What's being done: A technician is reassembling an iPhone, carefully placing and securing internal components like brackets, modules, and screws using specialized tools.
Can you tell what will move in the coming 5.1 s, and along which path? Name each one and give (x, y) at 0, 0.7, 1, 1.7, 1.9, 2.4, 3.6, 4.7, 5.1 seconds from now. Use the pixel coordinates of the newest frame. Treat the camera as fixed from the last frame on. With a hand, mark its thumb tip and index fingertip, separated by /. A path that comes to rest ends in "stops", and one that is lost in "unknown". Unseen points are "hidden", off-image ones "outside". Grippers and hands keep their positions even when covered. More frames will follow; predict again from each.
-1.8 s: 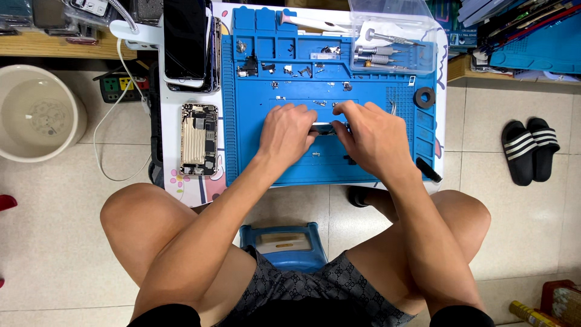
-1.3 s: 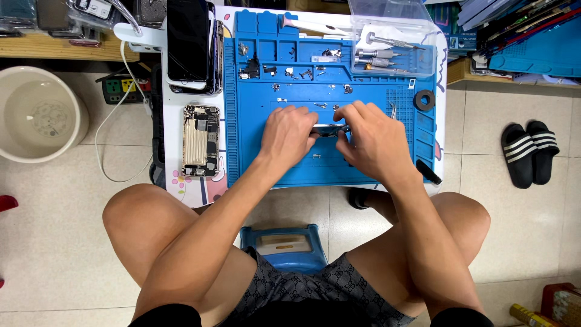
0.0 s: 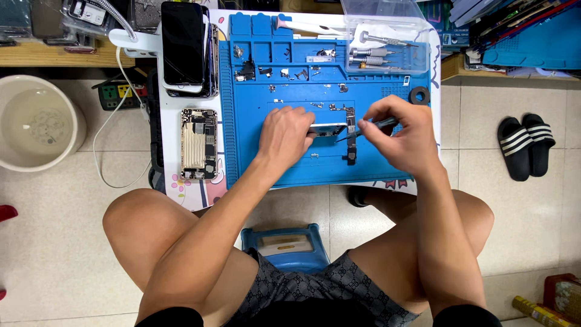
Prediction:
blue precision screwdriver: (377, 125) (423, 86) hidden hidden hidden hidden hidden hidden hidden
right hand: (361, 121)/(362, 120) (431, 90)/(420, 85) (422, 87)/(412, 86) (400, 101)/(404, 72) (397, 103)/(403, 71) (399, 102)/(397, 76) (428, 115)/(436, 98) (386, 121)/(400, 102) (386, 122)/(386, 107)

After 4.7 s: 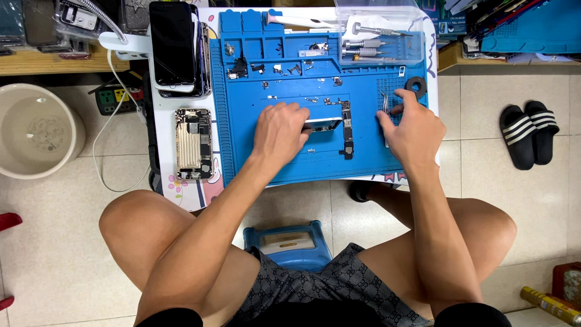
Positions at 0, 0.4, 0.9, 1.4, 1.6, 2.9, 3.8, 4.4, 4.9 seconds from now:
curved metal tweezers: (385, 113) (386, 114) (362, 121) (341, 132) (335, 133) (330, 133) (330, 133) (401, 97) (376, 88)
right hand: (383, 113)/(396, 93) (383, 114)/(382, 99) (366, 123)/(356, 118) (345, 133)/(341, 131) (342, 135)/(338, 133) (339, 133)/(335, 133) (340, 133)/(336, 135) (408, 101)/(403, 95) (381, 87)/(378, 85)

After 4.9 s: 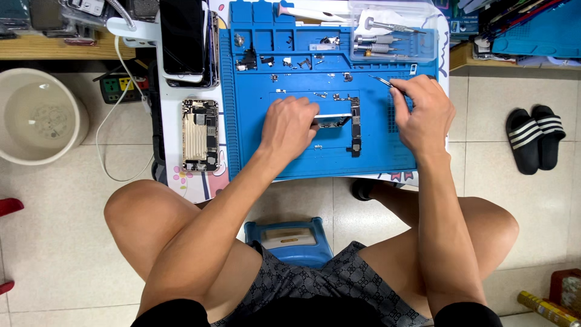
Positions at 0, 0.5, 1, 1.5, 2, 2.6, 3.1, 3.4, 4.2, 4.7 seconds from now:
curved metal tweezers: (390, 84) (302, 95) (251, 75) (251, 72) (254, 70) (382, 116) (370, 132) (352, 129) stops
left hand: (311, 126)/(309, 124) (315, 126)/(307, 125) (310, 122)/(304, 128) (315, 118)/(313, 123) (316, 121)/(310, 126) (322, 128)/(322, 119) (320, 126)/(317, 121) stops
right hand: (394, 85)/(391, 83) (305, 94)/(299, 94) (255, 75)/(253, 75) (256, 71)/(255, 73) (257, 72)/(257, 71) (383, 117)/(378, 113) (363, 130)/(365, 130) (350, 128)/(352, 130) stops

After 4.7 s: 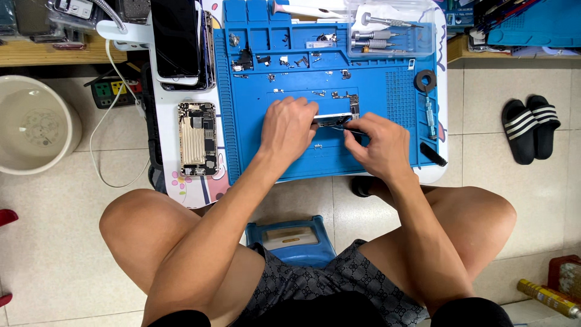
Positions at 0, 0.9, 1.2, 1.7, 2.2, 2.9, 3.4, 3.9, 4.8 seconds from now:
curved metal tweezers: (348, 129) (348, 128) (348, 131) (330, 99) (293, 73) (265, 74) (253, 76) (251, 79) (286, 54)
right hand: (343, 127)/(346, 130) (348, 127)/(347, 129) (350, 129)/(347, 132) (336, 97)/(327, 100) (295, 73)/(294, 71) (268, 73)/(267, 71) (254, 74)/(253, 76) (251, 77)/(251, 80) (286, 57)/(280, 45)

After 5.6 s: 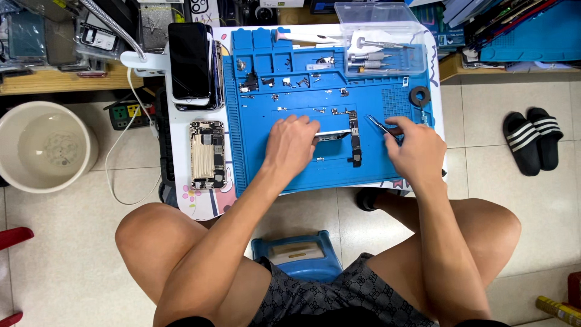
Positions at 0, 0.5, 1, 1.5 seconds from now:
silver iPhone back housing: (324, 137) (329, 131) (335, 130) (322, 129)
curved metal tweezers: (383, 128) (378, 126) (370, 116) hidden
left hand: (313, 140)/(315, 133) (320, 133)/(320, 136) (333, 120)/(331, 146) (314, 135)/(311, 137)
right hand: (389, 135)/(387, 120) (383, 136)/(386, 121) (345, 135)/(344, 123) (338, 126)/(341, 102)

